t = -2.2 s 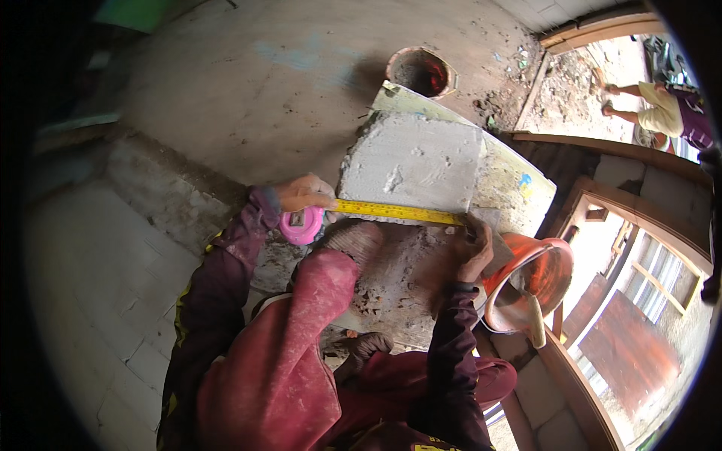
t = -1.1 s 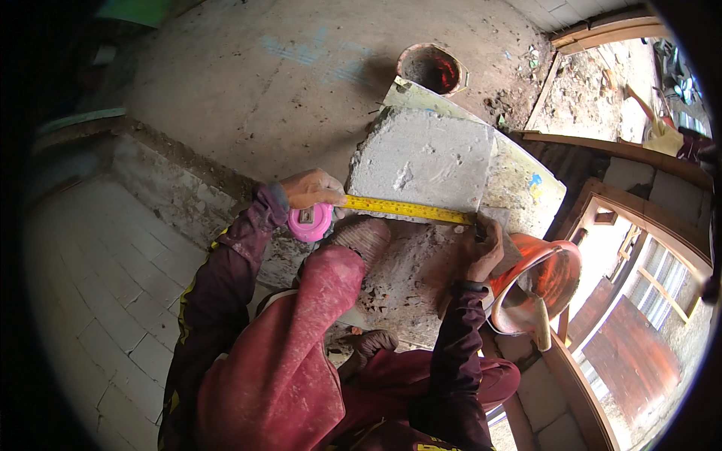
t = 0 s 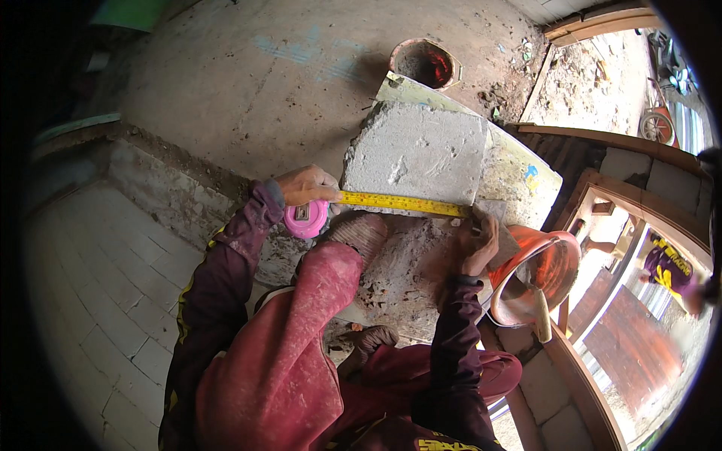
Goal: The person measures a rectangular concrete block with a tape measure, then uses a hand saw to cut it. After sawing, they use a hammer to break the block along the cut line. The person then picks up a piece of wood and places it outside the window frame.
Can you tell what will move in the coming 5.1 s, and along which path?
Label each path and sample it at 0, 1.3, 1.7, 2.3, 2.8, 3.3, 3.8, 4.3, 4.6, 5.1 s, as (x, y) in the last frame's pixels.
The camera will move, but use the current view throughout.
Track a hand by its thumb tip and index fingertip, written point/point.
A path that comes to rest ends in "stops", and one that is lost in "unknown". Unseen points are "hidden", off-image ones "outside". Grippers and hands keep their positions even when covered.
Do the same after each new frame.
right hand: (472, 221)/(474, 208) (410, 214)/(413, 198) (408, 213)/(410, 199) (406, 209)/(407, 198) stops

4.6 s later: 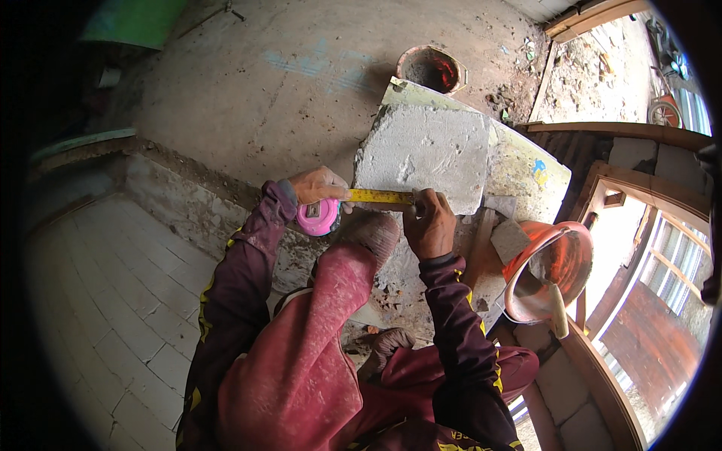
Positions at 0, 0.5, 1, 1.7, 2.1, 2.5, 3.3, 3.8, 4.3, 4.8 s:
pink tape measure with yellow blade: (317, 215) (316, 215) (317, 215) (318, 216) (318, 216) (318, 215) (317, 215) (315, 205) (357, 244) (352, 232)
left hand: (347, 196)/(349, 205) (347, 195)/(347, 206) (348, 197)/(349, 206) (348, 197)/(349, 205) (348, 197)/(349, 206) (350, 198)/(351, 206) (347, 198)/(347, 206) (343, 177)/(347, 191) (393, 219)/(391, 232) (380, 198)/(391, 200)
right hand: (414, 208)/(416, 196) (412, 209)/(416, 196) (415, 206)/(421, 196) (425, 209)/(431, 196) (425, 210)/(431, 197) (429, 208)/(435, 197) (428, 212)/(433, 196) (438, 231)/(453, 217) (421, 231)/(427, 218) (425, 237)/(450, 223)

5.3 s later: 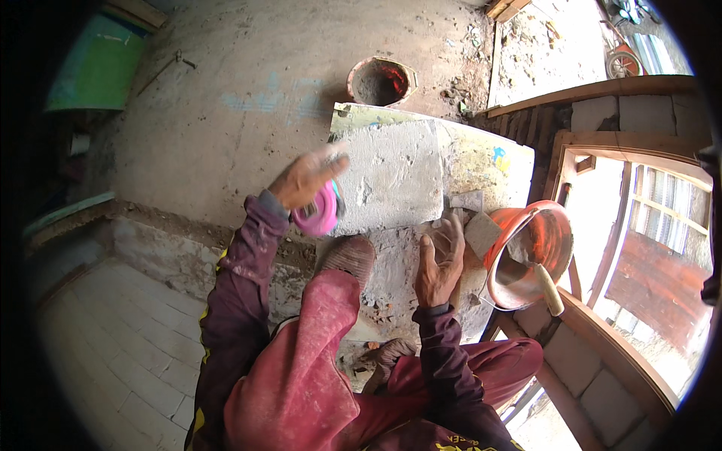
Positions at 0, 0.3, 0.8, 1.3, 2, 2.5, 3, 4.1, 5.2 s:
pink tape measure with yellow blade: (317, 210) (339, 260) (316, 261) (311, 196) (316, 191) (314, 193) (308, 195) (292, 207) (369, 236)
left hand: (346, 163)/(341, 139) (381, 234)/(386, 184) (344, 238)/(370, 214) (342, 163)/(326, 174) (339, 153)/(316, 160) (342, 155)/(317, 149) (336, 159)/(316, 160) (327, 176)/(315, 183) (363, 171)/(362, 176)
right hand: (420, 233)/(448, 214) (368, 237)/(362, 220) (359, 236)/(357, 223) (443, 137)/(444, 138) (442, 149)/(443, 144) (440, 150)/(441, 143) (436, 152)/(440, 144) (433, 170)/(432, 162) (370, 203)/(362, 182)

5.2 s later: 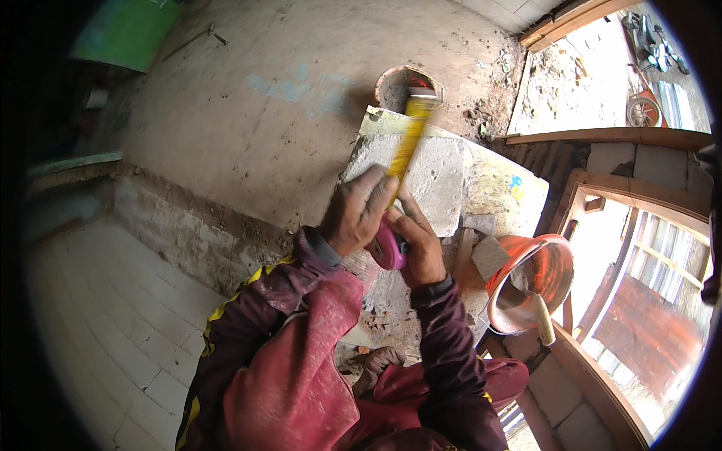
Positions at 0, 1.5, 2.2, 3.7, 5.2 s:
pink tape measure with yellow blade: (387, 242) (489, 148) (486, 148) (298, 257) (301, 247)
left hand: (394, 179)/(390, 183) (397, 133)/(392, 126) (400, 136)/(398, 128) (325, 232)/(333, 245) (328, 231)/(337, 241)
right hand: (394, 210)/(386, 188) (475, 140)/(474, 137) (479, 150)/(475, 150) (400, 224)/(412, 220) (444, 242)/(445, 236)

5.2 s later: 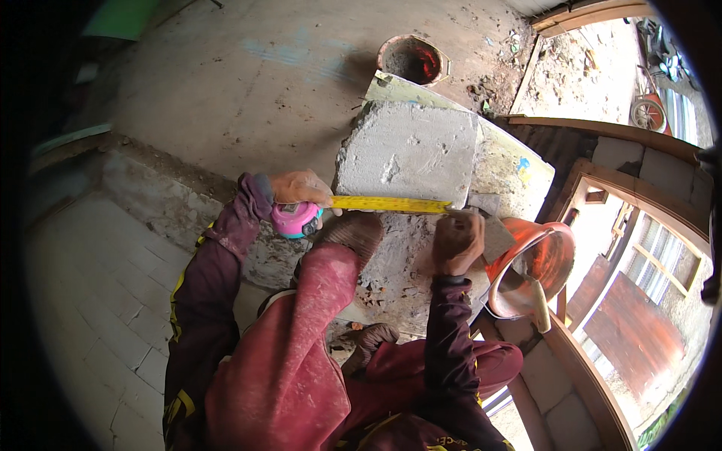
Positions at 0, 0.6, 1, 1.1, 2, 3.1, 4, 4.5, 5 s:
left hand: (327, 202)/(335, 213) (324, 198)/(320, 209) (324, 198)/(320, 209) (324, 197)/(323, 208) (325, 198)/(326, 209) (326, 198)/(323, 208) (323, 195)/(324, 207) stops
right hand: (448, 220)/(450, 213) (467, 218)/(469, 212) (464, 218)/(465, 212) (464, 218)/(466, 211) (464, 216)/(466, 211) (462, 217)/(462, 213) (396, 212)/(397, 206) (397, 212)/(397, 201) (395, 212)/(399, 197)

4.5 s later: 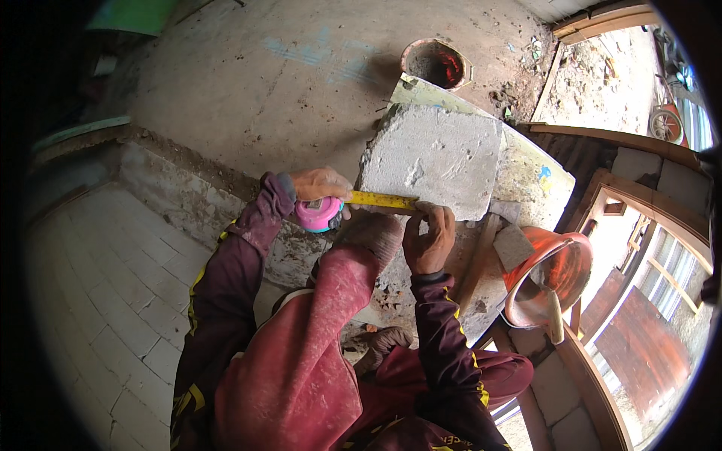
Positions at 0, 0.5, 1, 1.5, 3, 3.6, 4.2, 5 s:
pink tape measure with yellow blade: (319, 213) (320, 212) (319, 212) (317, 211) (422, 301) stops
hand saw with orange handle: hidden hidden hidden hidden hidden (375, 372) (402, 398) (444, 434)
left hand: (348, 196)/(348, 207) (348, 196)/(350, 206) (348, 195)/(350, 205) (348, 195)/(345, 202) (380, 215)/(365, 139) (337, 170)/(349, 102) (335, 183)/(346, 118) (383, 211)/(376, 137)
right hand: (418, 216)/(420, 205) (417, 216)/(421, 201) (415, 214)/(419, 202) (414, 209)/(418, 206) (472, 363)/(484, 346) (369, 372)/(373, 376) (379, 369)/(383, 369) (452, 444)/(456, 439)

